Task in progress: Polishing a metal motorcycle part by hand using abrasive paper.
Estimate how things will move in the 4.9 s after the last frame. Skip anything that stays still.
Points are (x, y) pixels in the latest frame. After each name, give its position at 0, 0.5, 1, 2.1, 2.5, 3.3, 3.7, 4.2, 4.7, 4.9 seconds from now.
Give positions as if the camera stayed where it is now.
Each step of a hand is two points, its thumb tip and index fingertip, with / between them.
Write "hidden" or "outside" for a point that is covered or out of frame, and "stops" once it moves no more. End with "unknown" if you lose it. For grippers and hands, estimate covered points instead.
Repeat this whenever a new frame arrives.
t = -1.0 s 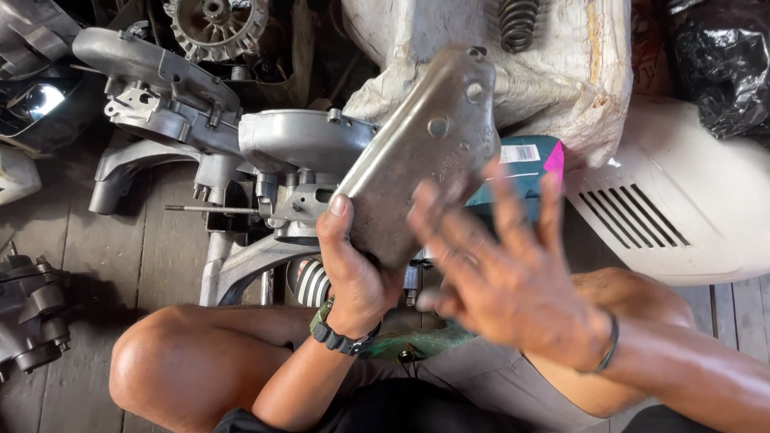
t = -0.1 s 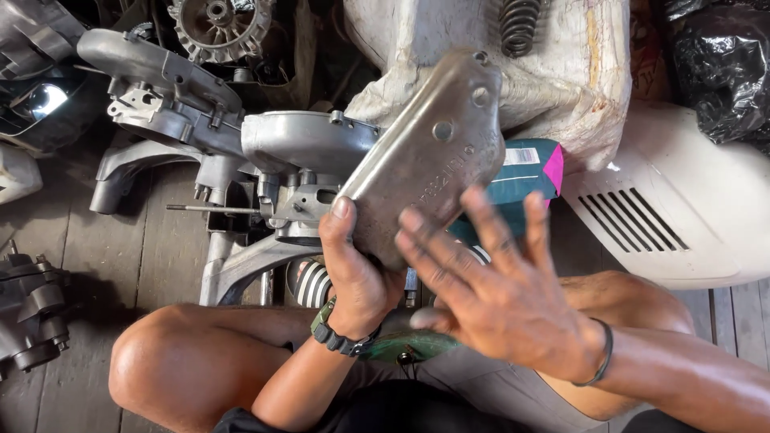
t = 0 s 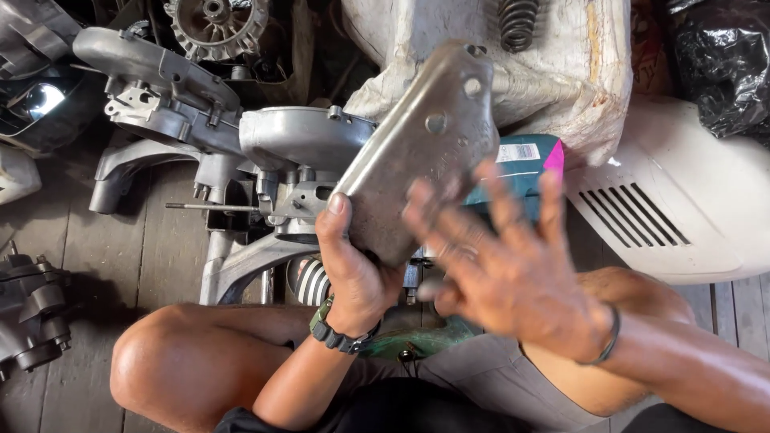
stamped silver metal cover with holes: (420, 153) (425, 155) (424, 153) (422, 154) (429, 156) (445, 158) (446, 163) (452, 167) (462, 165) (461, 164)
left hand: (334, 204)/(374, 176) (334, 205)/(375, 170) (332, 204)/(372, 177) (337, 203)/(377, 180) (341, 206)/(385, 178) (362, 211)/(395, 201) (368, 216)/(379, 212) (378, 222)/(383, 233) (385, 223)/(385, 238) (381, 222)/(381, 217)
right hand: (414, 290)/(421, 203) (408, 305)/(401, 223) (411, 299)/(411, 216) (425, 275)/(429, 185) (409, 302)/(404, 217) (412, 305)/(408, 224) (423, 285)/(428, 192) (434, 285)/(435, 186) (420, 302)/(417, 209) (420, 301)/(423, 209)

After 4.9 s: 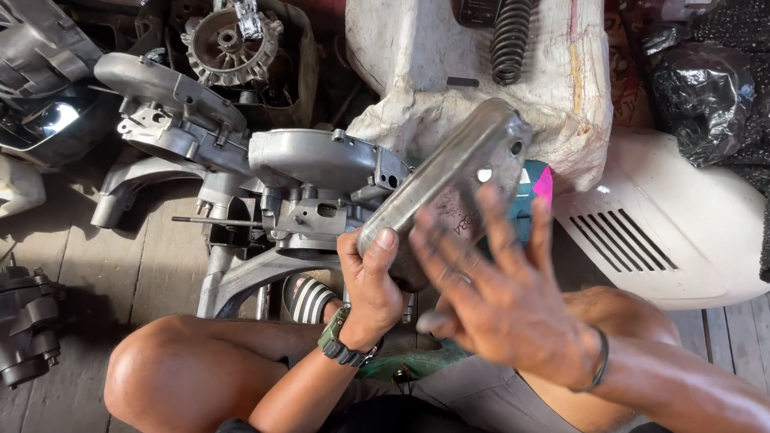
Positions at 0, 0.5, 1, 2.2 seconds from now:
stamped silver metal cover with holes: (454, 189) (445, 190) (435, 184) (421, 180)
left hand: (380, 241)/(380, 237) (371, 236)/(380, 260) (362, 233)/(380, 252) (325, 212)/(375, 189)

